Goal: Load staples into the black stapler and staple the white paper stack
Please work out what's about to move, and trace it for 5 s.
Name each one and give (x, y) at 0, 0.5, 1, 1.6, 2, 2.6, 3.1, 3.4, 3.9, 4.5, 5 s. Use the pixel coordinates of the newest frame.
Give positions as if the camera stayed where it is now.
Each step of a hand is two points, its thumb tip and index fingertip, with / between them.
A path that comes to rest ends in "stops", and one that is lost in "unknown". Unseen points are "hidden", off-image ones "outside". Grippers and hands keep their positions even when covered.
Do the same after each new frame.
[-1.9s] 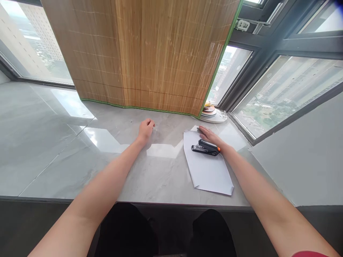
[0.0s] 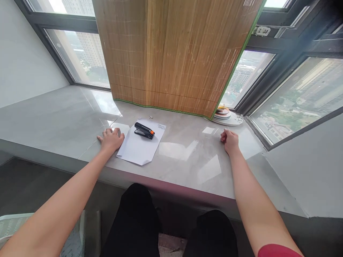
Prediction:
black stapler with orange button: (144, 131) (144, 131) (176, 140) (182, 141) stops
white paper stack: (141, 143) (142, 141) (175, 151) (181, 155) (180, 155) (184, 154) stops
left hand: (121, 134)/(119, 131) (147, 146)/(135, 137) (186, 158)/(173, 145) (166, 133)/(175, 130) (173, 132)/(178, 130) (173, 131)/(176, 130) (176, 131)/(179, 131) (175, 124)/(177, 127) (158, 113)/(165, 120) (155, 113)/(162, 119) (163, 111)/(174, 117)
right hand: (223, 128)/(226, 134) (219, 128)/(220, 135) (218, 129)/(218, 136) (205, 131)/(214, 137) (200, 132)/(201, 136) (188, 143)/(186, 136) (187, 143)/(184, 136) (196, 138)/(190, 136) (198, 142)/(197, 141) (199, 139)/(197, 141) (187, 144)/(183, 139)

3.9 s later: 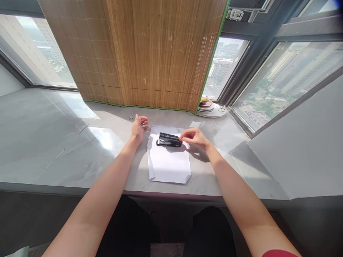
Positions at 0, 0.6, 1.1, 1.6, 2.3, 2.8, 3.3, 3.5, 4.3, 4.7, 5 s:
black stapler with orange button: (169, 140) (169, 140) (169, 140) (169, 127) (169, 142) (167, 147) stops
short silver staple strip: hidden hidden hidden hidden (154, 124) (162, 127) hidden hidden hidden hidden (209, 124)
left hand: (136, 113)/(146, 120) (133, 114)/(142, 119) (140, 111)/(154, 116) (148, 116)/(164, 126) (157, 123)/(157, 120) (163, 128)/(160, 126) (156, 118)/(157, 119) (136, 116)/(139, 121) (137, 124)/(139, 125) (134, 125)/(137, 117) (132, 124)/(136, 122)
right hand: (183, 141)/(181, 141) (183, 138)/(182, 140) (171, 145)/(167, 139) (176, 133)/(169, 131) (171, 147)/(168, 140) (168, 139)/(163, 131) (174, 131)/(171, 124) (194, 123)/(194, 119) (206, 127)/(207, 124) (210, 127)/(214, 123) (206, 125)/(208, 122)

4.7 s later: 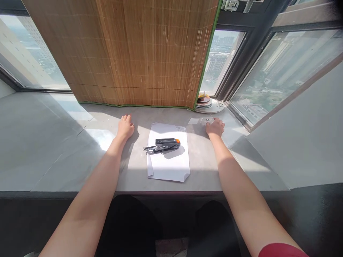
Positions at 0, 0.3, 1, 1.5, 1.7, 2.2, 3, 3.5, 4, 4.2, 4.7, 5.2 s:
black stapler with orange button: (167, 146) (167, 146) (167, 146) (167, 146) (167, 146) (167, 146) (174, 133) (174, 133) (174, 131) (171, 135) (185, 119) (188, 124)
small silver staple strip: (130, 120) (131, 122) (130, 122) (130, 123) (131, 123) (140, 125) (160, 131) (160, 133) hidden hidden hidden hidden
left hand: (132, 124)/(135, 116) (130, 124)/(135, 121) (127, 123)/(132, 120) (128, 124)/(131, 123) (128, 124)/(131, 123) (135, 122)/(138, 122) (161, 133)/(163, 133) (162, 134)/(164, 134) (158, 133)/(162, 131) (162, 136)/(165, 128) (158, 131)/(159, 125) (148, 125)/(152, 125)
right hand: (209, 122)/(212, 119) (205, 121)/(206, 118) (188, 125)/(185, 125) (183, 125)/(182, 127) (180, 127)/(179, 129) (171, 139)/(170, 136) (175, 136)/(174, 132) (175, 136)/(174, 132) (176, 135)/(175, 131) (173, 137)/(171, 133) (186, 122)/(186, 118) (186, 125)/(186, 123)

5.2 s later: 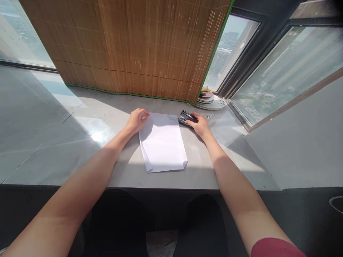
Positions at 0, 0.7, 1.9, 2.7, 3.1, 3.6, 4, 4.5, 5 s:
black stapler with orange button: (188, 119) (184, 121) (181, 120) (180, 120) (179, 121) (191, 117) (175, 125) (201, 136) (201, 136)
white paper stack: (162, 142) (162, 146) (170, 150) (171, 150) (170, 149) (169, 150) (171, 149) (198, 152) (198, 152)
left hand: (145, 118)/(149, 117) (149, 116)/(151, 116) (151, 121)/(155, 120) (150, 121)/(155, 120) (150, 121)/(155, 120) (152, 125)/(155, 124) (152, 123)/(154, 123) (152, 123)/(154, 123) (138, 105)/(134, 114)
right hand: (186, 120)/(186, 118) (184, 120)/(179, 114) (180, 121)/(176, 115) (181, 123)/(174, 117) (179, 124)/(173, 118) (190, 120)/(192, 112) (175, 129)/(176, 125) (192, 118)/(199, 124) (178, 122)/(180, 127)

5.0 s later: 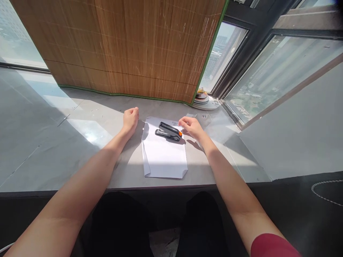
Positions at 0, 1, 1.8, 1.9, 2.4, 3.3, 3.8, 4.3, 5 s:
black stapler with orange button: (169, 132) (169, 132) (169, 132) (169, 132) (169, 132) (122, 133) (133, 133) (141, 136) (153, 140)
white paper stack: (164, 148) (164, 148) (164, 148) (164, 148) (161, 147) (113, 150) (127, 153) (138, 156) (149, 159)
left hand: (137, 107)/(134, 115) (141, 113)/(134, 118) (141, 114)/(133, 119) (141, 114)/(133, 119) (121, 114)/(121, 120) (67, 143)/(59, 138) (69, 142)/(62, 135) (72, 142)/(62, 135) (72, 142)/(62, 135)
right hand: (177, 123)/(179, 127) (215, 122)/(215, 130) (195, 121)/(197, 116) (195, 121)/(197, 116) (169, 118)/(169, 114) (125, 111)/(124, 116) (136, 143)/(133, 136) (146, 146)/(140, 136) (176, 145)/(180, 143)

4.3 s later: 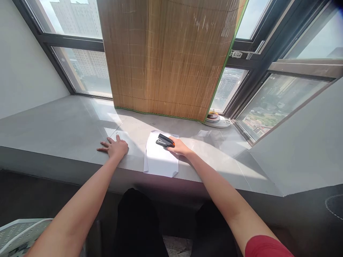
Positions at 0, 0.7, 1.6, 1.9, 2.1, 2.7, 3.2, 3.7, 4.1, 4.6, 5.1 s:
black stapler with orange button: (165, 141) (173, 144) (173, 144) (173, 144) (173, 144) (173, 144) (173, 144) (176, 146) stops
white paper stack: (162, 154) (170, 157) stops
left hand: (123, 141)/(117, 136) (123, 141)/(117, 137) (123, 141)/(117, 136) (124, 142)/(117, 136) (123, 141)/(117, 137) (123, 141)/(117, 137) (148, 145)/(151, 142) (170, 153)/(168, 142) (170, 154)/(167, 145) (171, 160)/(167, 149) (168, 150)/(164, 145)
right hand: (168, 148)/(164, 141) (190, 150)/(193, 150) (197, 156)/(198, 150) (197, 156)/(198, 149) (197, 156)/(198, 150) (198, 156)/(198, 150) (197, 156)/(197, 150) (185, 152)/(186, 143) (186, 150)/(182, 145) (188, 149)/(186, 145) (187, 151)/(187, 147)

